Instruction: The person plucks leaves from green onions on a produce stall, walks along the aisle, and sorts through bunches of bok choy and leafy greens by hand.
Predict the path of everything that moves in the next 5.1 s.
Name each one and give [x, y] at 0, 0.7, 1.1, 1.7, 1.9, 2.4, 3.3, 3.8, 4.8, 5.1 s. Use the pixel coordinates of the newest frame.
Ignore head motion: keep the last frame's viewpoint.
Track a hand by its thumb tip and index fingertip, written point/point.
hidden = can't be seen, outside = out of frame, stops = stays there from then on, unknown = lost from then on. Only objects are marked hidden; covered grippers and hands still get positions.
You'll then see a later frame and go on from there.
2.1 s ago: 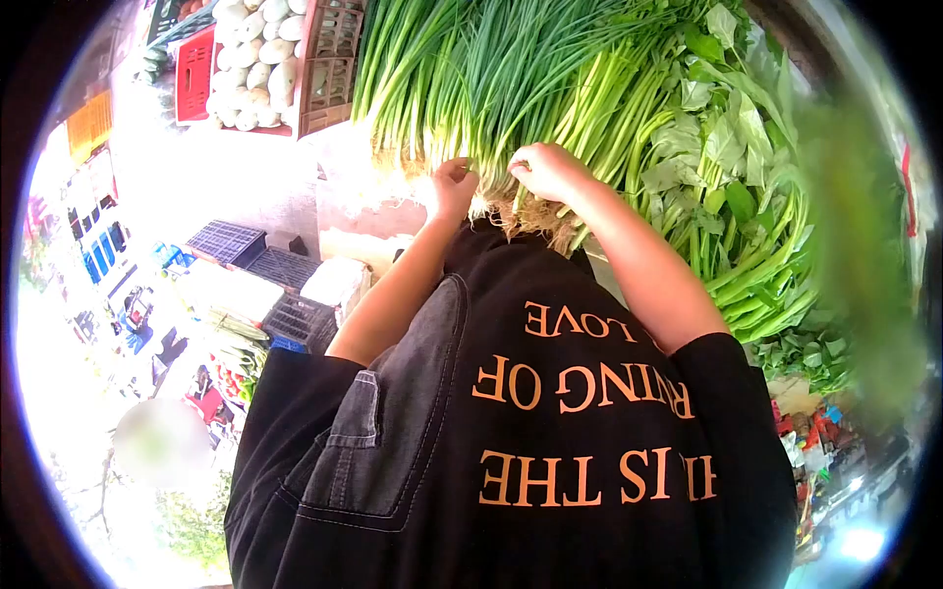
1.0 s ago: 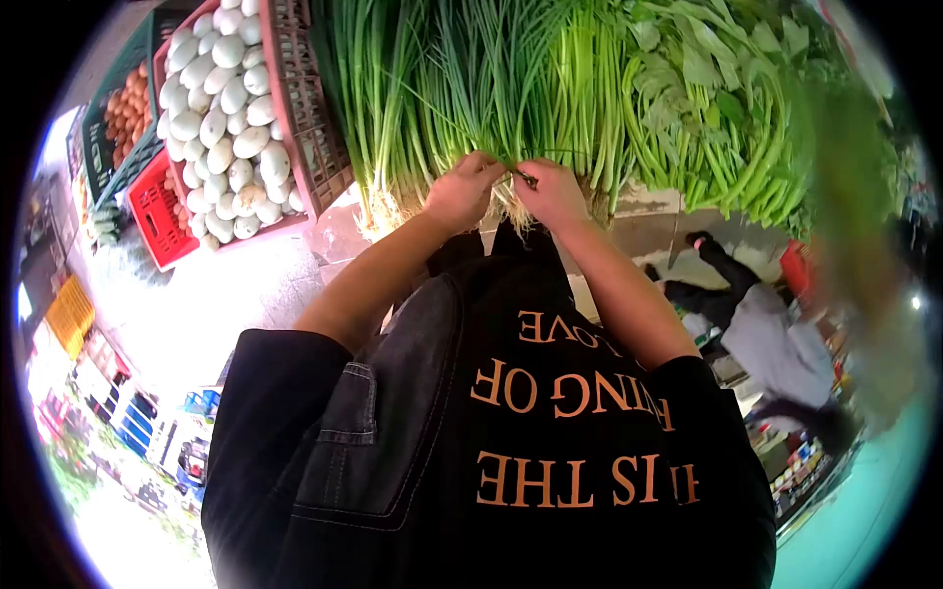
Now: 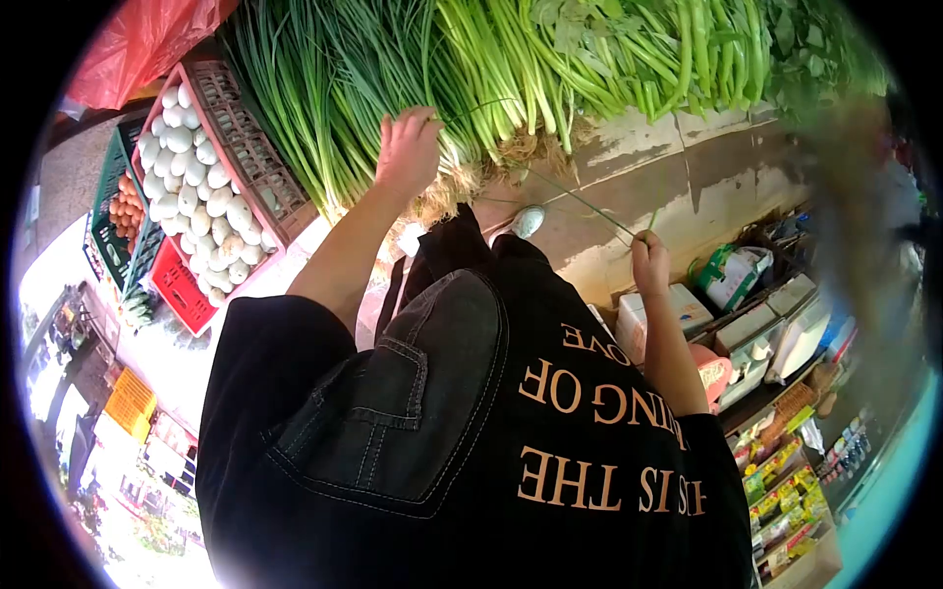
thin green onion leaves: [589, 206] [777, 295] [822, 318] [813, 243] [822, 224] [824, 279] [875, 184] [889, 153] [904, 216] [909, 231]
left hand: [434, 145]/[437, 121] [754, 333]/[787, 280] [781, 321]/[774, 314] [842, 252]/[826, 258] [842, 229]/[830, 233] [841, 244]/[836, 252] [868, 195]/[869, 178] [882, 159]/[878, 149] [903, 210]/[901, 217] [908, 227]/[906, 234]
right hand: [637, 238]/[634, 239] [798, 312]/[799, 308] [832, 320]/[829, 320] [828, 244]/[828, 239] [836, 216]/[834, 211] [847, 252]/[846, 243] [881, 167]/[872, 165] [896, 151]/[892, 151] [907, 223]/[905, 218] [910, 234]/[908, 232]

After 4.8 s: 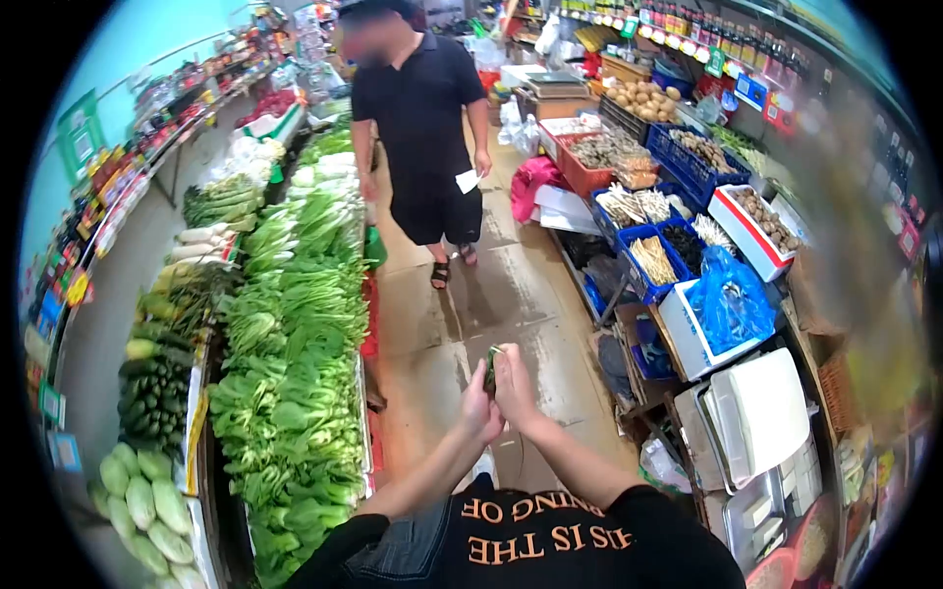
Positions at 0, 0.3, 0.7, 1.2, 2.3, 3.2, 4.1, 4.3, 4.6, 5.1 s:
thin green onion leaves: [491, 371] [529, 268] [586, 213] [548, 154] [417, 109] [472, 54] [522, 72] stops
left hand: [480, 369]/[504, 363] [519, 254]/[540, 254] [583, 187]/[594, 191] [547, 132]/[557, 132] [416, 99]/[418, 97] [473, 44]/[475, 44] [513, 66]/[510, 69] [511, 78]/[512, 80] [520, 60]/[519, 64] [490, 66]/[495, 70]
right hand: [502, 361]/[495, 359] [533, 250]/[530, 249] [587, 196]/[595, 184] [555, 139]/[555, 131] [459, 80]/[457, 81] [495, 66]/[496, 67] [509, 66]/[511, 68] [506, 66]/[509, 68] [507, 49]/[514, 47] [435, 105]/[432, 111]

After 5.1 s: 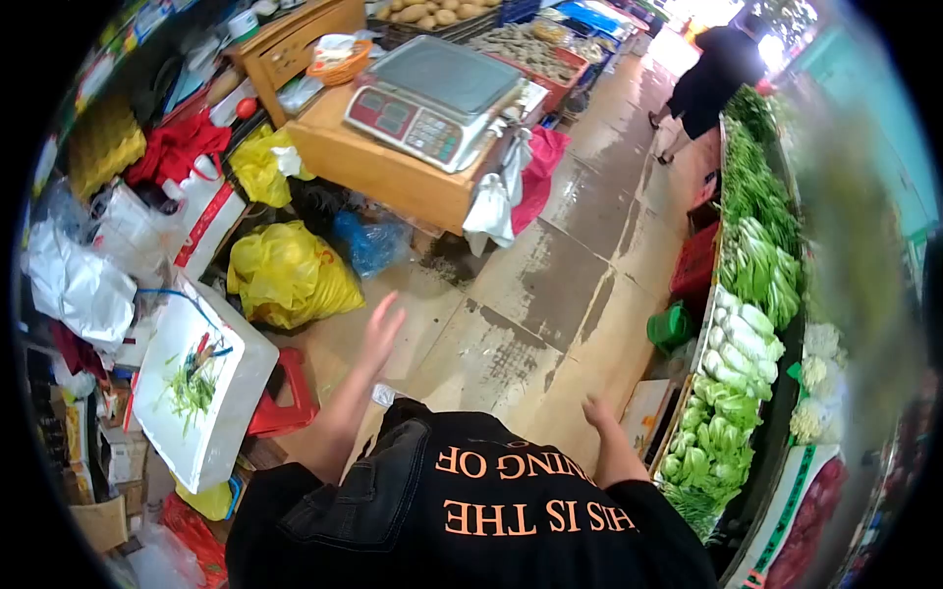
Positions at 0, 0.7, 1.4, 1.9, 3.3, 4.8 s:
left hand: [402, 313]/[398, 296] [498, 316]/[494, 310] [611, 206]/[609, 206] [614, 150]/[608, 153] [650, 85]/[646, 86] [706, 84]/[704, 86]
right hand: [581, 402]/[588, 396] [612, 404]/[611, 403] [646, 383]/[641, 387] [715, 227]/[712, 231] [726, 145]/[724, 148] [743, 127]/[742, 130]

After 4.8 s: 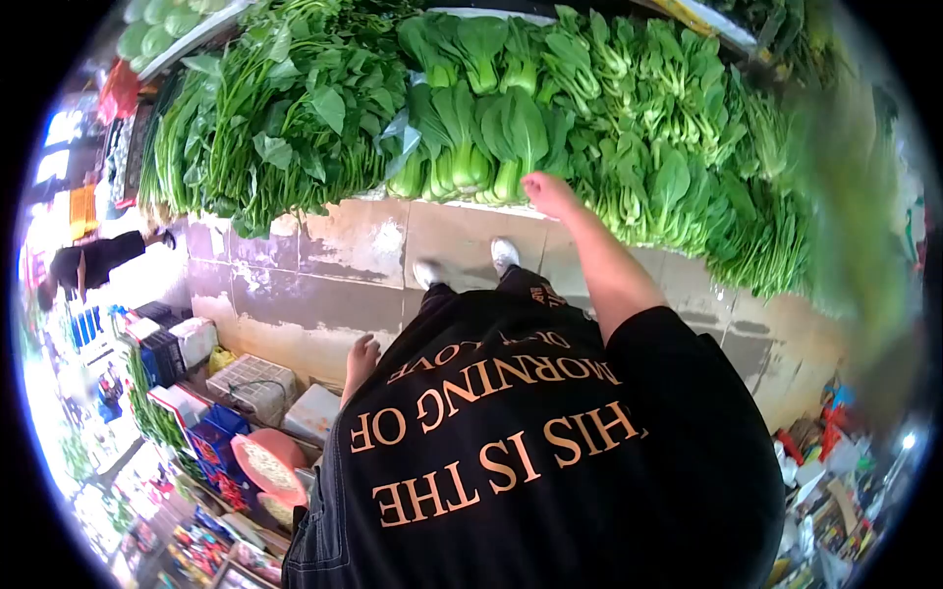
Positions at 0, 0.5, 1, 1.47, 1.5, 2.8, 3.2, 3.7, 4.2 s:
large bok choy head: [516, 140] [523, 143] [548, 108] [549, 79] [550, 78] [558, 170] [545, 130] [529, 104] [524, 131]
left hand: [372, 344]/[373, 336] [283, 285]/[285, 278] [327, 242]/[332, 234] [402, 148]/[414, 121] [413, 137]/[428, 107] [313, 279]/[313, 276] [296, 243]/[300, 237] [280, 259]/[283, 255] [301, 241]/[306, 236]
right hand: [524, 187]/[525, 182] [495, 190]/[539, 167] [564, 109]/[528, 108] [579, 80]/[519, 67] [580, 79]/[519, 65] [535, 199]/[580, 202] [502, 166]/[552, 148] [505, 134]/[546, 117] [499, 174]/[533, 148]

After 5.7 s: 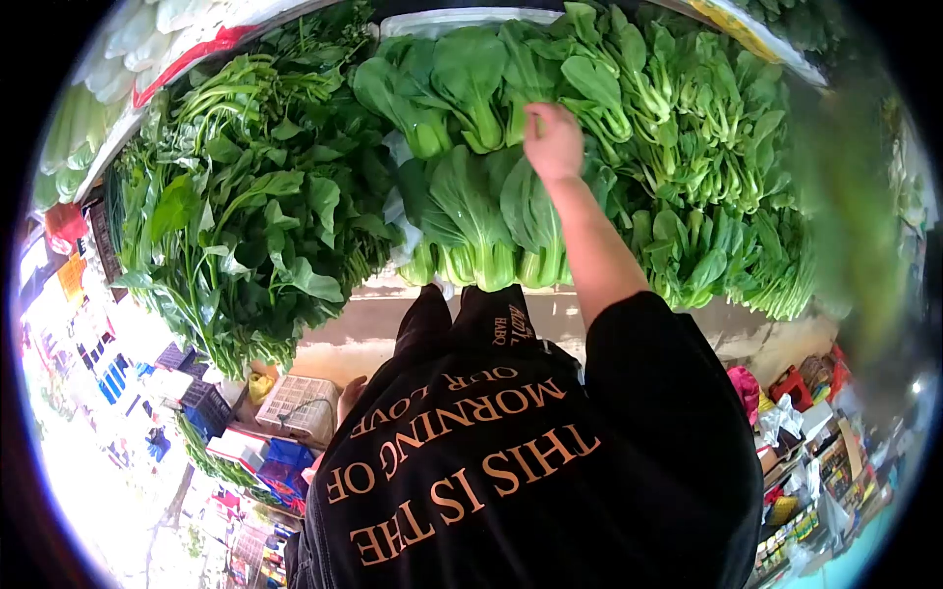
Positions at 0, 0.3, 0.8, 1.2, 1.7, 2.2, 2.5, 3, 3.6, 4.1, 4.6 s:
small bok choy with rounded leaves: [597, 96] [597, 96] [592, 87] [588, 128] [496, 371] [682, 315] [770, 285] [720, 242] stops
small bok choy with slender stems: hidden hidden hidden hidden hidden hidden hidden [783, 204] [783, 204] [783, 204] [772, 164]
left hand: [368, 391]/[363, 379] [360, 381]/[359, 370] [361, 370]/[359, 360] [381, 352]/[378, 340] [533, 422]/[537, 395] [671, 388]/[669, 364] [705, 358]/[698, 333] [676, 317]/[655, 291] [688, 293]/[674, 258] [630, 309]/[626, 289] [571, 374]/[560, 363]
right hand: [534, 116]/[530, 108] [622, 138]/[631, 119] [619, 131]/[627, 121] [621, 184]/[603, 178] [534, 434]/[549, 411] [679, 384]/[696, 356] [768, 338]/[769, 316] [718, 300]/[734, 278] [716, 305]/[734, 280] [771, 252]/[778, 237] [761, 210]/[765, 188]

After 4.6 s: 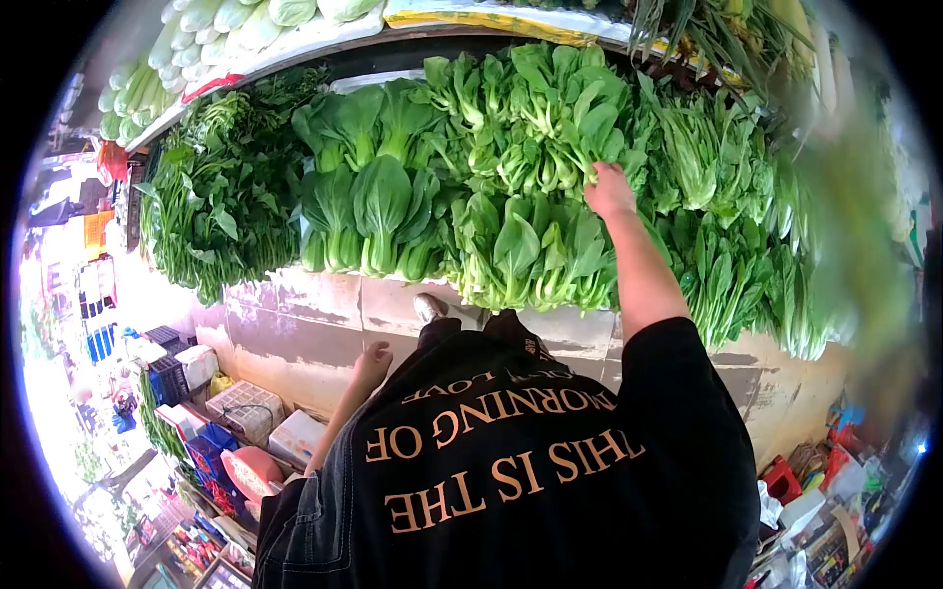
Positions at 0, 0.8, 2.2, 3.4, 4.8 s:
small bok choy with slender stems: [594, 135] [573, 157] [560, 109] stops
broad bok choy leaf: hidden hidden [341, 219] [376, 202] [327, 257]
long-stemmed bok choy leaf: hidden hidden hidden [607, 90] [391, 262]
left hand: [388, 354]/[386, 346] [466, 279]/[480, 261] [336, 270]/[354, 262] [374, 254]/[385, 253] [330, 280]/[350, 274]
right hand: [590, 186]/[597, 164] [588, 244]/[568, 219] [527, 204]/[527, 192] [575, 112]/[576, 110] [366, 277]/[363, 269]

